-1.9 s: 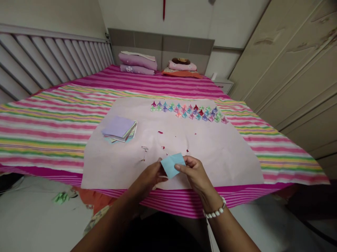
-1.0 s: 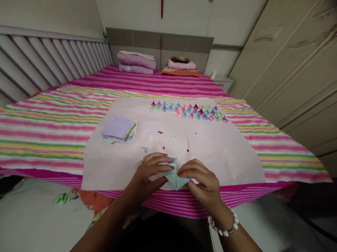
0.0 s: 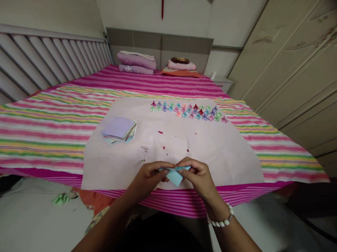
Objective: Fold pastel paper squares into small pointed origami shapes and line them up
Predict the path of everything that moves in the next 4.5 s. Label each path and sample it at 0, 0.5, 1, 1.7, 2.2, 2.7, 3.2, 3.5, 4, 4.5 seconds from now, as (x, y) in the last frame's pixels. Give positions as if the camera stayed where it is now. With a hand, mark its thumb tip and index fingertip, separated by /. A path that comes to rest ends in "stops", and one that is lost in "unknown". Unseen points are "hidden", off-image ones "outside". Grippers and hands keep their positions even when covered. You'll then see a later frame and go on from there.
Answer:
light blue origami paper: (175, 175) (171, 173) (171, 170) (174, 170) (173, 172) (173, 172) (174, 171) (174, 166) (169, 167) (173, 170)
left hand: (169, 171)/(175, 167) (171, 170)/(166, 171) (167, 163)/(169, 163) (170, 171)/(172, 164) (170, 171)/(170, 167) (169, 172)/(169, 169) (170, 173)/(171, 168) (171, 166)/(170, 161) (167, 170)/(170, 160) (170, 167)/(170, 160)
right hand: (178, 170)/(178, 168) (178, 171)/(175, 170) (175, 168)/(177, 171) (174, 167)/(175, 170) (174, 168)/(173, 170) (174, 170)/(173, 170) (175, 172)/(172, 167) (173, 167)/(172, 168) (173, 168)/(168, 167) (175, 166)/(173, 164)

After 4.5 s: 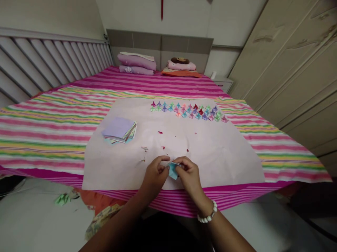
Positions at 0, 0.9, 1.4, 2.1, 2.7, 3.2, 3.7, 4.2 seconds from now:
light blue origami paper: (173, 170) (170, 163) (169, 164) (176, 168) (177, 167) (175, 166) (176, 168) (176, 161)
left hand: (170, 167)/(169, 160) (168, 165)/(169, 166) (170, 165)/(167, 168) (171, 163)/(172, 162) (177, 175)/(174, 170) (173, 170)/(168, 170) (168, 173)/(170, 170) (170, 172)/(170, 175)
right hand: (175, 166)/(172, 164) (171, 168)/(173, 168) (168, 173)/(170, 173) (177, 162)/(178, 164) (177, 159)/(178, 161) (181, 158)/(175, 160) (177, 160)/(177, 165) (178, 160)/(175, 164)

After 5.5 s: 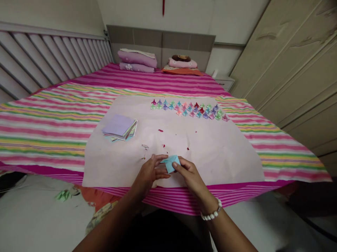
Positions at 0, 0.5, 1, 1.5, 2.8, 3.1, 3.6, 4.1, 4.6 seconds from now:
light blue origami paper: (172, 164) (170, 167) (168, 160) (171, 161) (170, 168) (172, 168) (169, 172) (175, 169) (171, 174)
left hand: (159, 153)/(166, 157) (168, 168)/(166, 166) (166, 164)/(164, 163) (170, 164)/(168, 162) (172, 163)/(165, 172) (175, 163)/(169, 172) (171, 160)/(166, 171) (175, 170)/(170, 156) (172, 175)/(167, 172)
right hand: (173, 162)/(168, 165) (177, 159)/(169, 161) (178, 160)/(170, 159) (173, 168)/(173, 157) (167, 177)/(174, 154) (169, 170)/(168, 181) (173, 172)/(172, 183) (183, 166)/(182, 172) (176, 174)/(176, 168)

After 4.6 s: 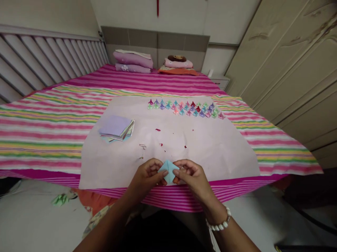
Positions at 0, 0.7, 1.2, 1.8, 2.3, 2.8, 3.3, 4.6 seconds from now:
light blue origami paper: (168, 172) (167, 167) (169, 166) (169, 167) (169, 165) (169, 167) (168, 165) (166, 163)
left hand: (169, 172)/(164, 170) (166, 168)/(162, 167) (165, 169)/(165, 167) (167, 170)/(164, 173) (166, 170)/(166, 169) (164, 169)/(165, 165) (166, 170)/(166, 163) (162, 159)/(164, 157)
right hand: (173, 171)/(173, 165) (170, 168)/(169, 166) (166, 171)/(169, 165) (170, 174)/(168, 167) (169, 168)/(170, 165) (169, 170)/(171, 164) (168, 169)/(171, 164) (172, 162)/(174, 163)

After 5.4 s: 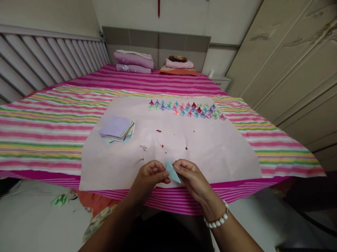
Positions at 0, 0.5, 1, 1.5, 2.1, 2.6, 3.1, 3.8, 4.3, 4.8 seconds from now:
light blue origami paper: (172, 172) (173, 171) (170, 165) (171, 169) (167, 162) (168, 168) (163, 169) (169, 166) stops
left hand: (170, 172)/(163, 171) (170, 172)/(166, 170) (172, 168)/(169, 163) (164, 170)/(172, 171) (168, 166)/(168, 167) (168, 163)/(165, 170) (164, 160)/(161, 171) (168, 168)/(165, 165) (170, 171)/(169, 168) (170, 169)/(171, 169)
right hand: (174, 165)/(175, 171) (172, 168)/(170, 167) (171, 168)/(166, 169) (173, 167)/(169, 164) (169, 167)/(170, 170) (165, 171)/(169, 178) (163, 173)/(165, 181) (171, 170)/(173, 162) (171, 171)/(171, 166) (174, 170)/(177, 169)

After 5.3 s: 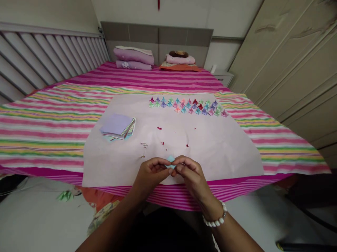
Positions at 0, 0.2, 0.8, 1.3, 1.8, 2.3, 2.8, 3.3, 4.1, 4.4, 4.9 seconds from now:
left hand: (174, 169)/(171, 166) (176, 171)/(170, 165) (169, 164)/(167, 152) (171, 168)/(172, 160) (170, 168)/(172, 166) (169, 167)/(171, 168) (172, 170)/(173, 170) (169, 164)/(167, 168) (168, 159)/(170, 160) (169, 158)/(170, 158) (170, 155)/(172, 157)
right hand: (176, 167)/(173, 165) (173, 166)/(174, 159) (175, 165)/(177, 146) (175, 165)/(179, 151) (174, 166)/(174, 158) (174, 166)/(171, 167) (175, 167)/(173, 169) (172, 165)/(177, 168) (175, 153)/(182, 161) (177, 151)/(177, 158) (174, 156)/(173, 155)

